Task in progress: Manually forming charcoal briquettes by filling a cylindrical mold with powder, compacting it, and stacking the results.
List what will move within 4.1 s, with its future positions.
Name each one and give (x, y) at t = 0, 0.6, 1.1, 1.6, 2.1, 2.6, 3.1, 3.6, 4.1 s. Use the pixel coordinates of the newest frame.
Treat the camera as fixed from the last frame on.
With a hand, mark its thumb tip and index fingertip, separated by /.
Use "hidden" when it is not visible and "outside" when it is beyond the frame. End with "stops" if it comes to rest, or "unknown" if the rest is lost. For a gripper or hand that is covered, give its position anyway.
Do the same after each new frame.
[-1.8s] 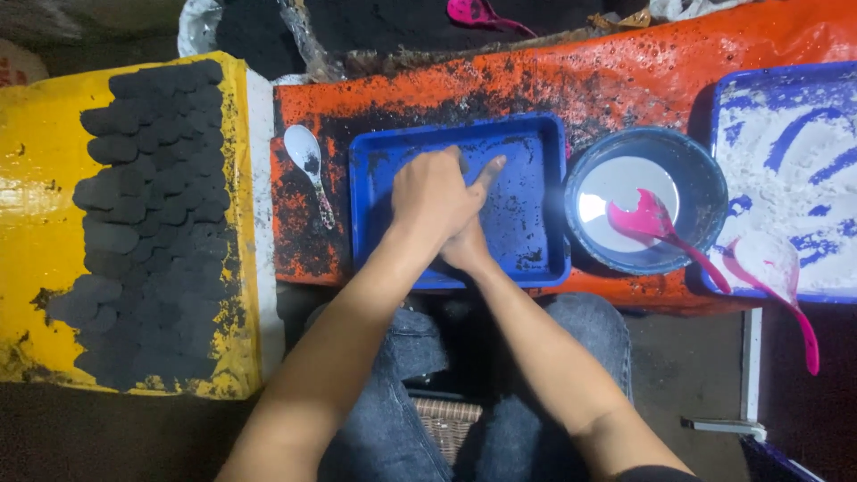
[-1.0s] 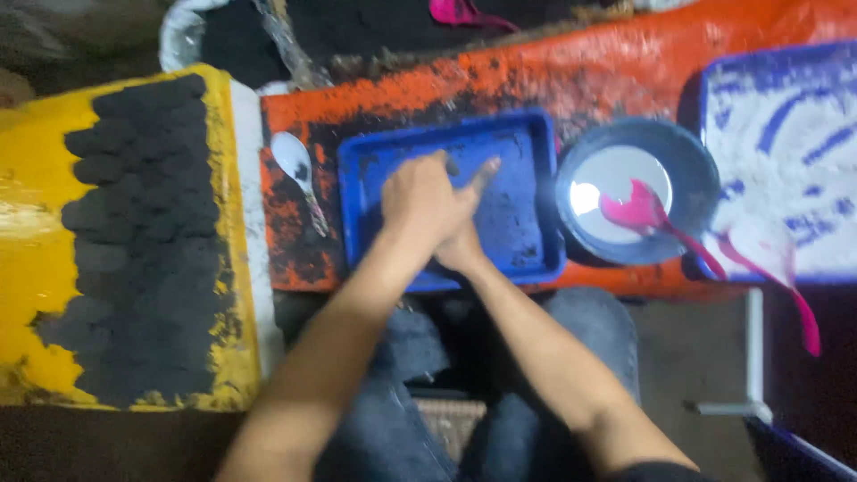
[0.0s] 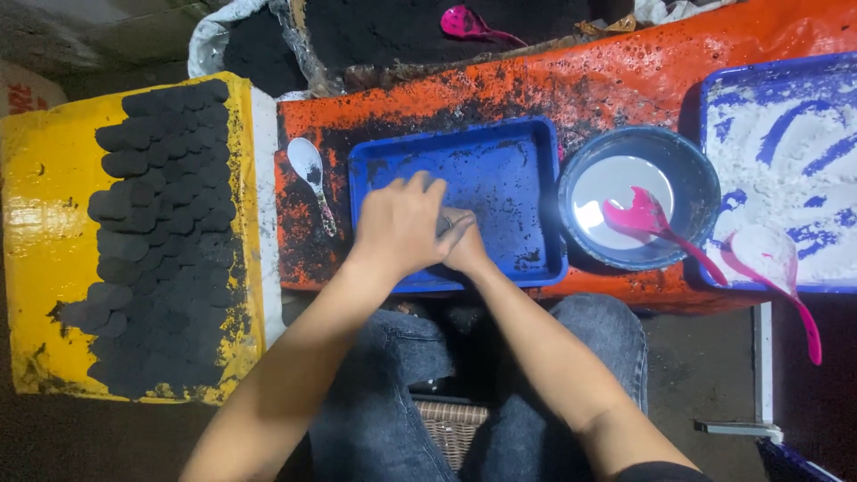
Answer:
dark cylindrical metal briquette mold: (449, 222) (447, 226) (443, 228) (449, 169) (456, 175) (455, 175) (459, 177) (457, 175) (452, 167)
left hand: (465, 227)/(437, 195) (434, 224)/(422, 212) (472, 166)/(435, 171) (494, 154)/(452, 175) (493, 166)/(455, 181) (479, 172)/(452, 180) (470, 175)/(450, 182) (471, 169)/(449, 177) (474, 166)/(450, 176)

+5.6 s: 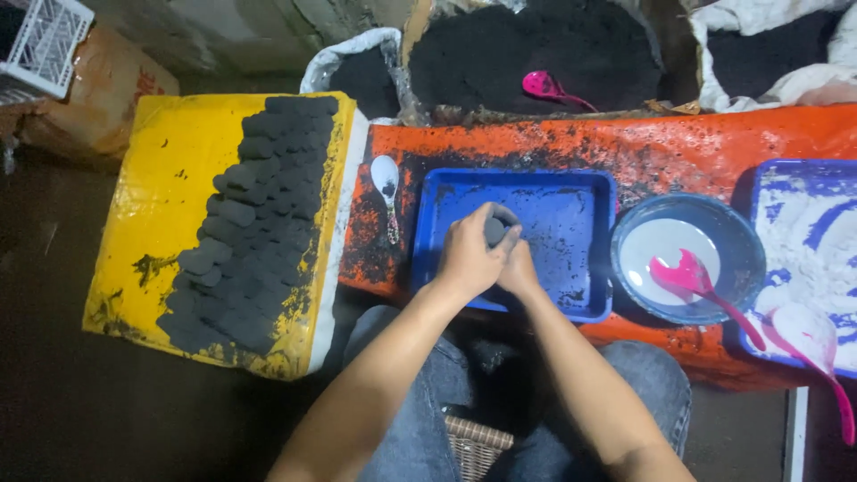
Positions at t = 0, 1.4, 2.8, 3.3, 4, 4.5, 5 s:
dark cylindrical metal briquette mold: (495, 232) (511, 230) (512, 202) (516, 202) (508, 197) stops
left hand: (518, 229)/(513, 220) (505, 225)/(498, 224) (548, 181)/(513, 204) stops

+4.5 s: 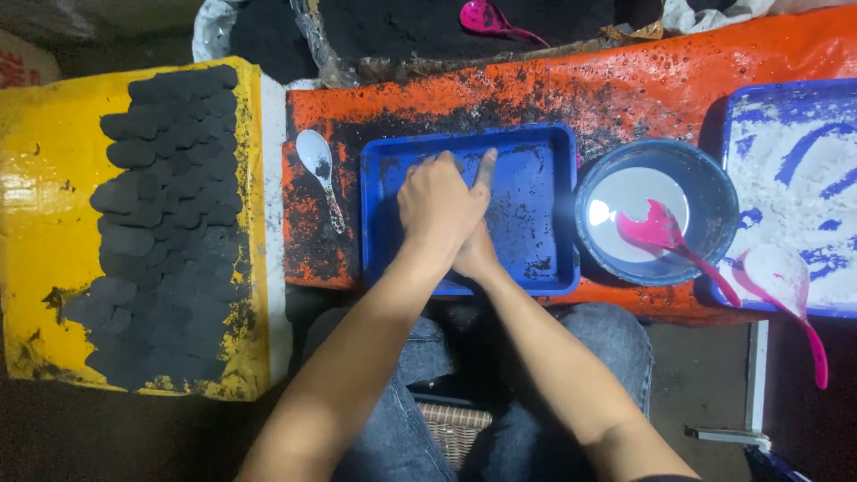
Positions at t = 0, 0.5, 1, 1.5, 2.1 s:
dark cylindrical metal briquette mold: (459, 167) (459, 168) (461, 230) (458, 218) (461, 207)
left hand: (492, 160)/(458, 180) (492, 159)/(461, 180) (464, 129)/(465, 150) (453, 170)/(472, 208) (486, 196)/(475, 197)

